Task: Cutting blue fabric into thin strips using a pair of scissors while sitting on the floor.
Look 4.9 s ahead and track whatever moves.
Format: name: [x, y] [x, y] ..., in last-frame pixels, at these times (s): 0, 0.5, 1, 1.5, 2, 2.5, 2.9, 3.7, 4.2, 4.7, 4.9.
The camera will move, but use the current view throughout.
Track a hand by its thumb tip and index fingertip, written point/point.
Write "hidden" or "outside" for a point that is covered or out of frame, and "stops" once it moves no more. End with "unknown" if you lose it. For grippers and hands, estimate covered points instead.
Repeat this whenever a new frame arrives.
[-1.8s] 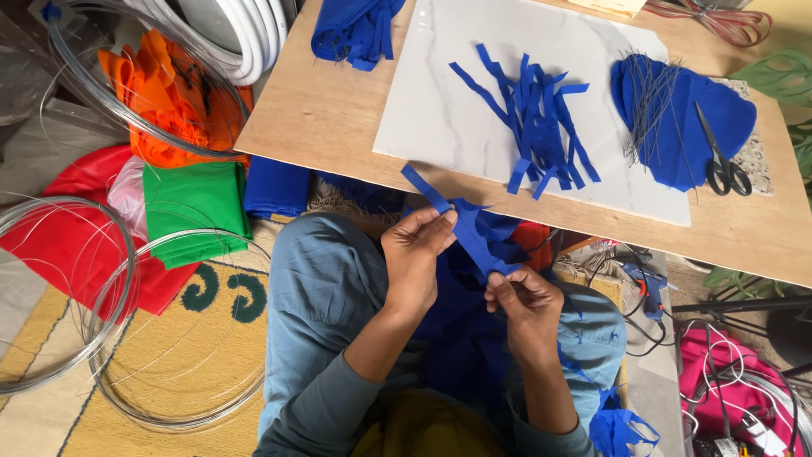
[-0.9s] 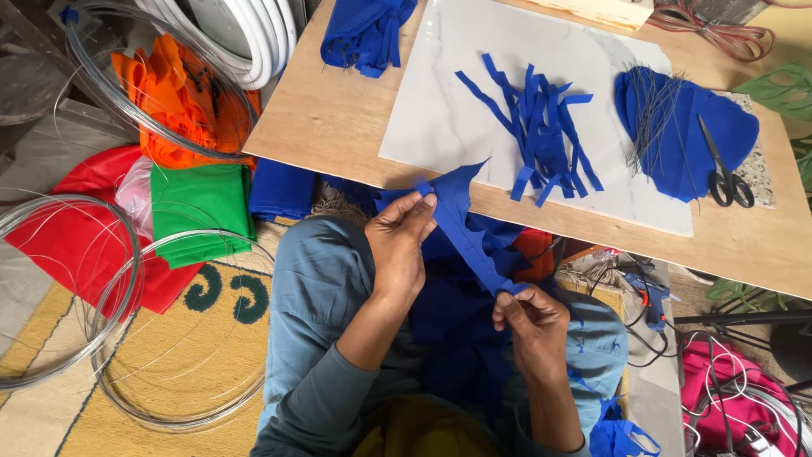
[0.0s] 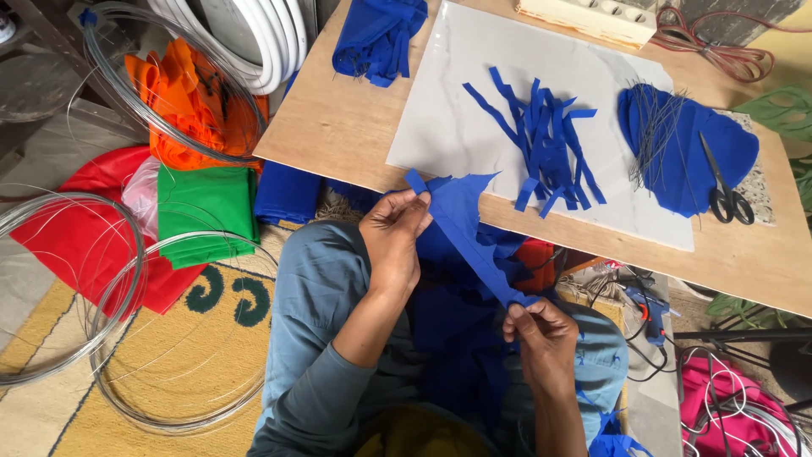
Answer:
jagged blue fabric piece: [464, 222] [467, 218] [460, 223] [451, 223] [455, 226] [452, 220] [452, 220] [459, 217] [469, 213] [478, 214] [477, 208]
thin blue fabric strip: [462, 241] [463, 239] [460, 251] [454, 253] [454, 253] [452, 254] [453, 255] [466, 248] [476, 252] stops
left hand: [422, 200]/[421, 194] [431, 194]/[412, 193] [429, 193]/[410, 206] [421, 196]/[423, 181] [428, 197]/[420, 177] [422, 190]/[415, 181] [421, 190]/[418, 180] [418, 195]/[430, 173] [454, 208]/[442, 171] [454, 204]/[431, 192] [453, 200]/[449, 196]
right hand: [514, 310]/[513, 317] [512, 311]/[511, 319] [504, 318]/[507, 332] [499, 321]/[504, 332] [492, 325]/[497, 331] [495, 326]/[497, 330] [498, 326]/[503, 334] [510, 322]/[513, 330] stops

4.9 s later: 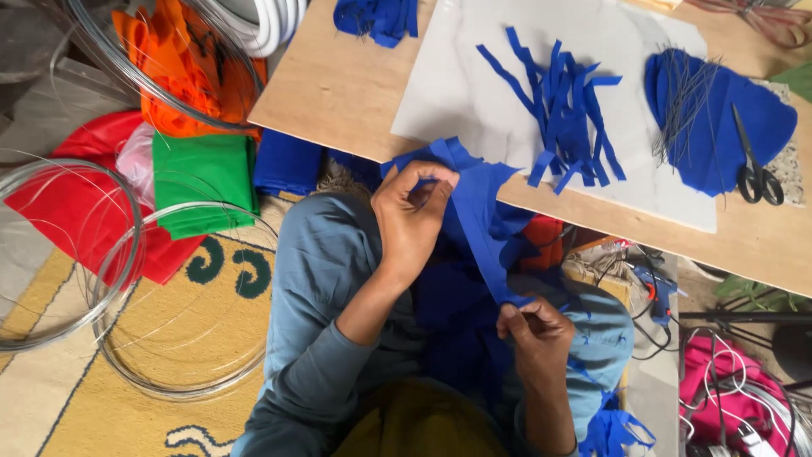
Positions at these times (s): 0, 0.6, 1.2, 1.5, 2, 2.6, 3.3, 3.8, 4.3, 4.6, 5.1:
black-handled scissors: [751, 165] [751, 165] [751, 165] [751, 165] [751, 165] [751, 165] [751, 165] [751, 165] [740, 176] [746, 177] [624, 308]
jagged blue fabric piece: [477, 190] [465, 164] [468, 157] [470, 151] [454, 155] [431, 151] [423, 164] [420, 171] [426, 151] [416, 153] [442, 143]
thin blue fabric strip: [476, 235] [464, 202] [470, 198] [470, 188] [466, 185] [482, 209] [471, 161] [478, 182] [476, 153] [461, 148] [453, 135]
left hand: [452, 182]/[448, 177] [453, 177]/[438, 131] [471, 185]/[434, 118] [469, 179]/[439, 128] [467, 172]/[463, 146] [482, 201]/[462, 178] [499, 227]/[492, 164] [503, 242]/[499, 176] [491, 199]/[478, 120] [476, 192]/[457, 115] [468, 185]/[449, 99]
right hand: [506, 311]/[510, 318] [505, 286]/[509, 295] [505, 279]/[508, 285] [507, 273]/[511, 281] [503, 263]/[508, 267] [504, 257]/[509, 266] [500, 251]/[503, 260] [510, 264]/[515, 262] [752, 202]/[760, 189] [740, 211]/[759, 180] [599, 324]/[615, 287]

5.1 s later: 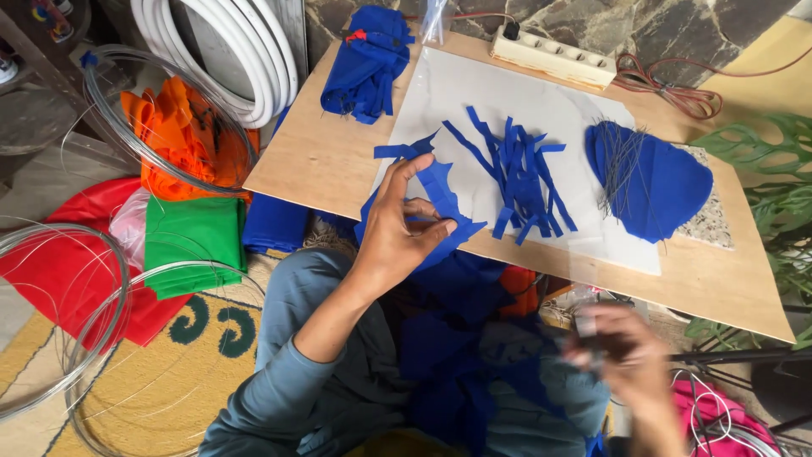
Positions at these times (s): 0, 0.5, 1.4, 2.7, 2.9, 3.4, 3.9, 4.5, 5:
black-handled scissors: [589, 333] [494, 312] [489, 310] [494, 306] [494, 306] [497, 308] [495, 306] [576, 328] [526, 275]
jagged blue fabric piece: [425, 193] [426, 201] [408, 210] [418, 226] [417, 227] [421, 228] [422, 230] [421, 227] [433, 238]
thin blue fabric strip: [434, 187] [451, 203] [452, 211] [477, 247] [478, 250] [481, 251] [482, 251] [470, 252] [473, 276]
left hand: [448, 228]/[429, 158] [461, 249]/[454, 176] [458, 255]/[459, 182] [473, 289]/[486, 213] [473, 292]/[486, 209] [476, 300]/[488, 214] [478, 307]/[486, 216] [472, 304]/[468, 208] [472, 323]/[480, 229]
right hand: [575, 353]/[586, 318] [489, 351]/[480, 314] [482, 348]/[486, 314] [481, 338]/[487, 311] [483, 337]/[487, 314] [485, 340]/[489, 316] [483, 339]/[487, 316] [531, 359]/[543, 319] [477, 296]/[500, 276]

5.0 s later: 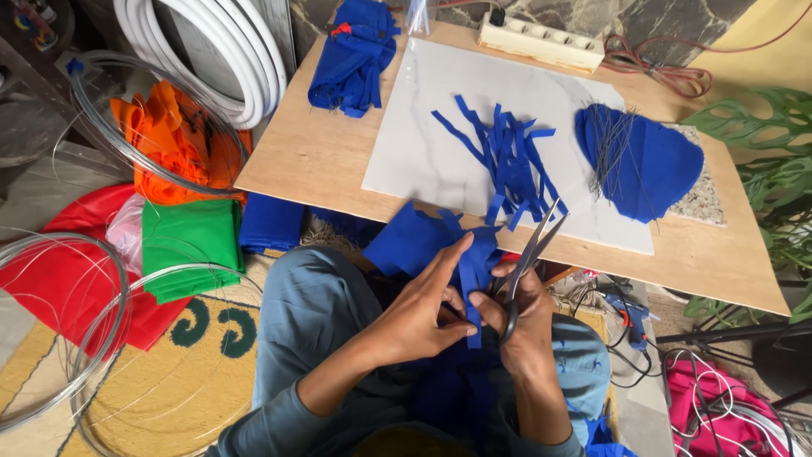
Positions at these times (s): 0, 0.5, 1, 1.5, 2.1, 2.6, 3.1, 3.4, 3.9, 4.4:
black-handled scissors: [518, 273] [517, 275] [496, 287] [486, 288] [488, 292] [487, 292] [486, 288] [486, 286] [512, 337] [482, 352]
jagged blue fabric piece: [425, 241] [427, 242] [441, 242] [439, 243] [442, 245] [443, 245] [442, 243] [442, 240] [426, 208] [443, 224]
thin blue fabric strip: [467, 277] [470, 277] [447, 282] [437, 283] [438, 282] [439, 283] [437, 280] [439, 277] [406, 216] [429, 239]
left hand: [468, 324]/[469, 229] [471, 338]/[467, 238] [429, 256]/[430, 219] [427, 252]/[418, 215] [428, 252]/[393, 197] [427, 251]/[413, 249] [429, 260]/[420, 219] [436, 278]/[424, 213] [411, 248]/[400, 174] [429, 267]/[425, 190]
right hand: [473, 297]/[495, 275] [473, 307]/[492, 281] [458, 324]/[473, 297] [451, 326]/[465, 299] [452, 326]/[466, 301] [452, 325]/[466, 301] [451, 318]/[467, 295] [454, 314]/[470, 293] [505, 389]/[495, 334] [480, 397]/[473, 360]

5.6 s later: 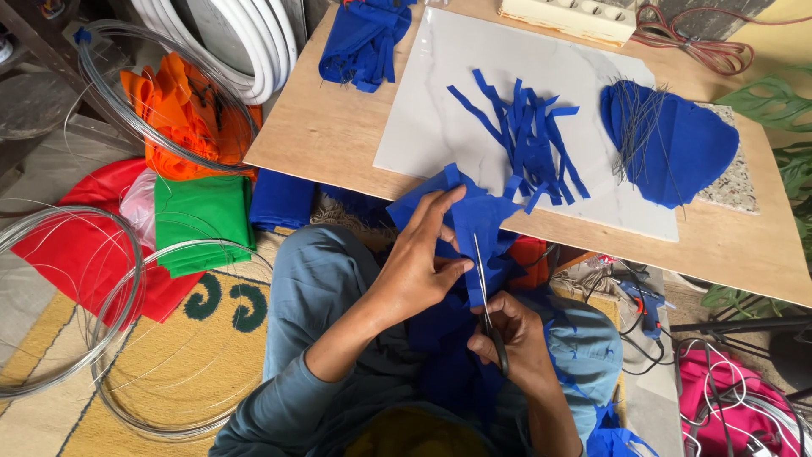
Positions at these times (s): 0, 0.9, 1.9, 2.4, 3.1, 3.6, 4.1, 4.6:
black-handled scissors: [486, 311] [487, 308] [488, 306] [488, 301] [620, 316] [550, 278] [530, 289] [526, 285]
jagged blue fabric piece: [467, 216] [445, 213] [442, 215] [445, 216] [443, 210] [468, 232] [455, 220] [456, 228]
thin blue fabric strip: [464, 241] [473, 253] [477, 259] [476, 261] [471, 260] [494, 298] [473, 282] [476, 277]
left hand: [462, 264]/[464, 189] [468, 284]/[478, 209] [470, 294]/[472, 208] [473, 302]/[474, 218] [472, 293]/[461, 206] [489, 339]/[493, 245] [484, 316]/[468, 230] [467, 300]/[463, 235]
right hand: [468, 342]/[476, 315] [472, 334]/[481, 320] [471, 334]/[482, 321] [473, 331]/[480, 319] [569, 328]/[594, 296] [516, 311]/[524, 267] [480, 317]/[502, 282] [478, 309]/[503, 285]

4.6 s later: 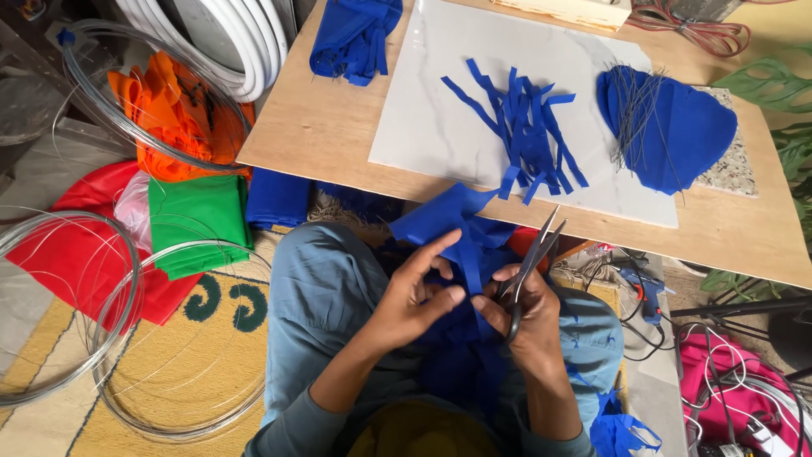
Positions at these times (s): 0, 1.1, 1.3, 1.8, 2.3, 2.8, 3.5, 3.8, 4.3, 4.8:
black-handled scissors: [521, 275] [511, 275] [512, 275] [511, 275] [510, 274] [503, 274] [507, 282] [507, 283] [505, 284] [521, 298]
jagged blue fabric piece: [449, 221] [453, 224] [454, 224] [452, 224] [456, 225] [448, 209] [436, 195] [435, 194] [434, 193] [425, 194]
thin blue fabric strip: [471, 269] [468, 283] [469, 283] [468, 281] [469, 282] [456, 271] [449, 254] [449, 255] [449, 255] [444, 259]
left hand: [462, 293]/[456, 228] [460, 268]/[447, 222] [462, 269]/[447, 223] [460, 265]/[449, 219] [467, 273]/[450, 221] [445, 235]/[428, 186] [434, 214]/[415, 167] [436, 214]/[415, 168] [433, 212]/[413, 169] [427, 217]/[404, 171]
right hand: [474, 301]/[498, 277] [471, 300]/[489, 277] [472, 301]/[490, 277] [471, 300]/[489, 277] [471, 299]/[489, 276] [466, 310]/[481, 283] [471, 318]/[483, 292] [472, 318]/[485, 293] [467, 323]/[480, 295] [495, 333]/[524, 279]

